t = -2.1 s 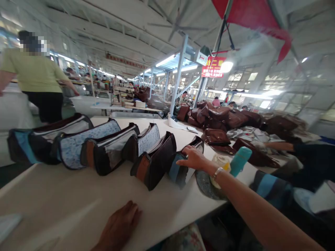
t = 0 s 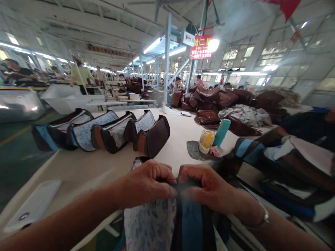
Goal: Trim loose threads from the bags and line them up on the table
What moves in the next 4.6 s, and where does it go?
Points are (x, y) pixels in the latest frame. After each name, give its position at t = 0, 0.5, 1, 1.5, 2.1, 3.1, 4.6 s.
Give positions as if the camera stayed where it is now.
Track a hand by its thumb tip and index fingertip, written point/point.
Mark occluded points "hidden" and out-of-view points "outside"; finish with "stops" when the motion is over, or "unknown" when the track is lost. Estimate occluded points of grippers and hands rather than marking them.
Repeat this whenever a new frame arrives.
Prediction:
blue-striped bag with floral panel: (166, 213) (170, 215) (167, 216) (169, 225) (190, 230) (141, 232) (152, 224)
left hand: (174, 195)/(171, 197) (176, 193)/(173, 198) (174, 174)/(166, 197) (180, 200)/(164, 207) (181, 189)/(171, 200) (148, 193)/(145, 202) (152, 196)/(154, 200)
right hand: (183, 195)/(186, 193) (187, 191)/(185, 193) (187, 194)/(181, 200) (194, 194)/(192, 205) (190, 193)/(194, 197) (160, 203)/(163, 196) (168, 193)/(166, 199)

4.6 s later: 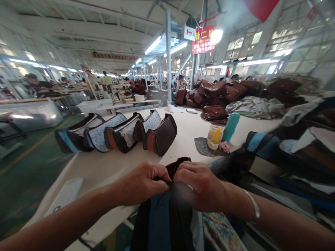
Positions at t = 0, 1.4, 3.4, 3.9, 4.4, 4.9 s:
blue-striped bag with floral panel: (169, 213) (173, 213) (188, 224) (191, 220) (190, 218) (190, 227)
left hand: (166, 188)/(168, 192) (176, 187)/(159, 193) (192, 204)/(177, 205) (188, 205)/(185, 204) (190, 199)/(182, 202) (188, 198)/(192, 210)
right hand: (181, 186)/(179, 190) (176, 192)/(191, 192) (189, 229)/(184, 184) (192, 210)/(196, 192) (194, 195)/(194, 195) (202, 204)/(197, 210)

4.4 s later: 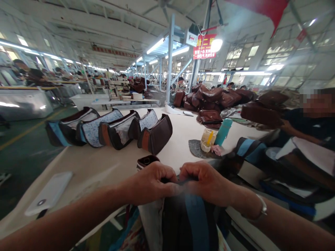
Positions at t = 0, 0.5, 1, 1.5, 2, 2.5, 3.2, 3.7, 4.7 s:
blue-striped bag with floral panel: (178, 209) (177, 216) (184, 212) (190, 204) (152, 214) (156, 214) (159, 214) (156, 213) (157, 221)
left hand: (180, 192)/(172, 195) (178, 190)/(180, 201) (180, 198)/(177, 207) (177, 172)/(175, 180) (165, 201)/(162, 194) (170, 200)/(166, 196) (164, 185)/(166, 196) (162, 188)/(161, 196) (165, 191)/(152, 204)
right hand: (184, 189)/(183, 189) (189, 196)/(185, 202) (195, 178)/(193, 186) (192, 179)/(194, 179) (168, 224)/(169, 189) (171, 194)/(173, 189) (176, 188)/(174, 185) (175, 183)/(172, 184) (184, 179)/(174, 178)

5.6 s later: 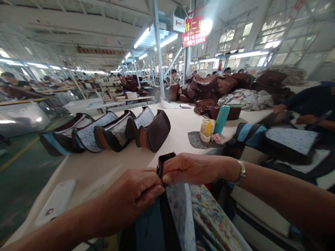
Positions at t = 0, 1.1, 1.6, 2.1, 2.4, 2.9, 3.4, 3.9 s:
blue-striped bag with floral panel: (159, 213) (165, 205) (233, 214) hidden hidden hidden (248, 206) (248, 206)
dark brown bag with brown and blue stripes: (154, 131) (154, 131) (154, 131) (154, 131) (145, 133) (147, 139) (167, 180) (181, 193)
left hand: (161, 188)/(153, 198) (156, 181)/(163, 184) (207, 149)/(214, 155) (165, 161)/(163, 167) (141, 165)/(144, 167) (130, 159)/(134, 157) (159, 170)/(162, 175) (186, 186)/(185, 184)
right hand: (166, 183)/(176, 189) (173, 184)/(186, 183) (229, 150)/(255, 161) (197, 138)/(201, 143) (136, 132)/(142, 127) (145, 135)/(147, 134) (170, 182)/(173, 179) (197, 190)/(198, 187)

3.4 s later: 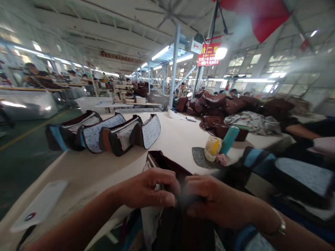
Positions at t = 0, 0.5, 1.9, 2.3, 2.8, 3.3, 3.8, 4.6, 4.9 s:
dark brown bag with brown and blue stripes: (175, 206) (190, 225) (190, 223) (188, 229) (207, 250) (198, 237) (177, 245) (180, 238) (181, 239)
left hand: (181, 200)/(177, 202) (203, 221)/(202, 219) (202, 215)/(206, 224) (218, 232)/(207, 238) (215, 247)/outside (197, 204)/(191, 211) (199, 230)/(186, 229) (205, 226)/(193, 225) (199, 226)/(194, 228)
right hand: (187, 214)/(191, 211) (221, 234)/(219, 226) (220, 220)/(221, 224) (231, 243)/(228, 250) outside (231, 223)/(222, 215) (200, 246)/(193, 208) (207, 228)/(199, 206) (208, 232)/(200, 206)

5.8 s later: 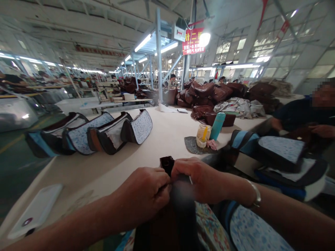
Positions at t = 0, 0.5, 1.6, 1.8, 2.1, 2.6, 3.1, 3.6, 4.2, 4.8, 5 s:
dark brown bag with brown and blue stripes: (166, 213) (165, 216) (170, 214) (172, 213) (172, 215) (168, 211) (162, 162) (159, 161) (169, 182) (162, 212) (161, 214)
left hand: (164, 188)/(166, 197) (176, 184)/(158, 199) (177, 192)/(159, 203) (176, 193)/(157, 202) (172, 186)/(153, 199) (170, 185)/(155, 202) unknown
right hand: (181, 186)/(177, 186) (186, 200)/(178, 196) (182, 175)/(176, 184) (180, 189)/(179, 192) (178, 189)/(182, 193) (188, 168)/(182, 169) (164, 155)/(169, 153) (175, 165)/(174, 159) (179, 184)/(173, 161) (182, 207)/(181, 198) (179, 213)/(177, 196)

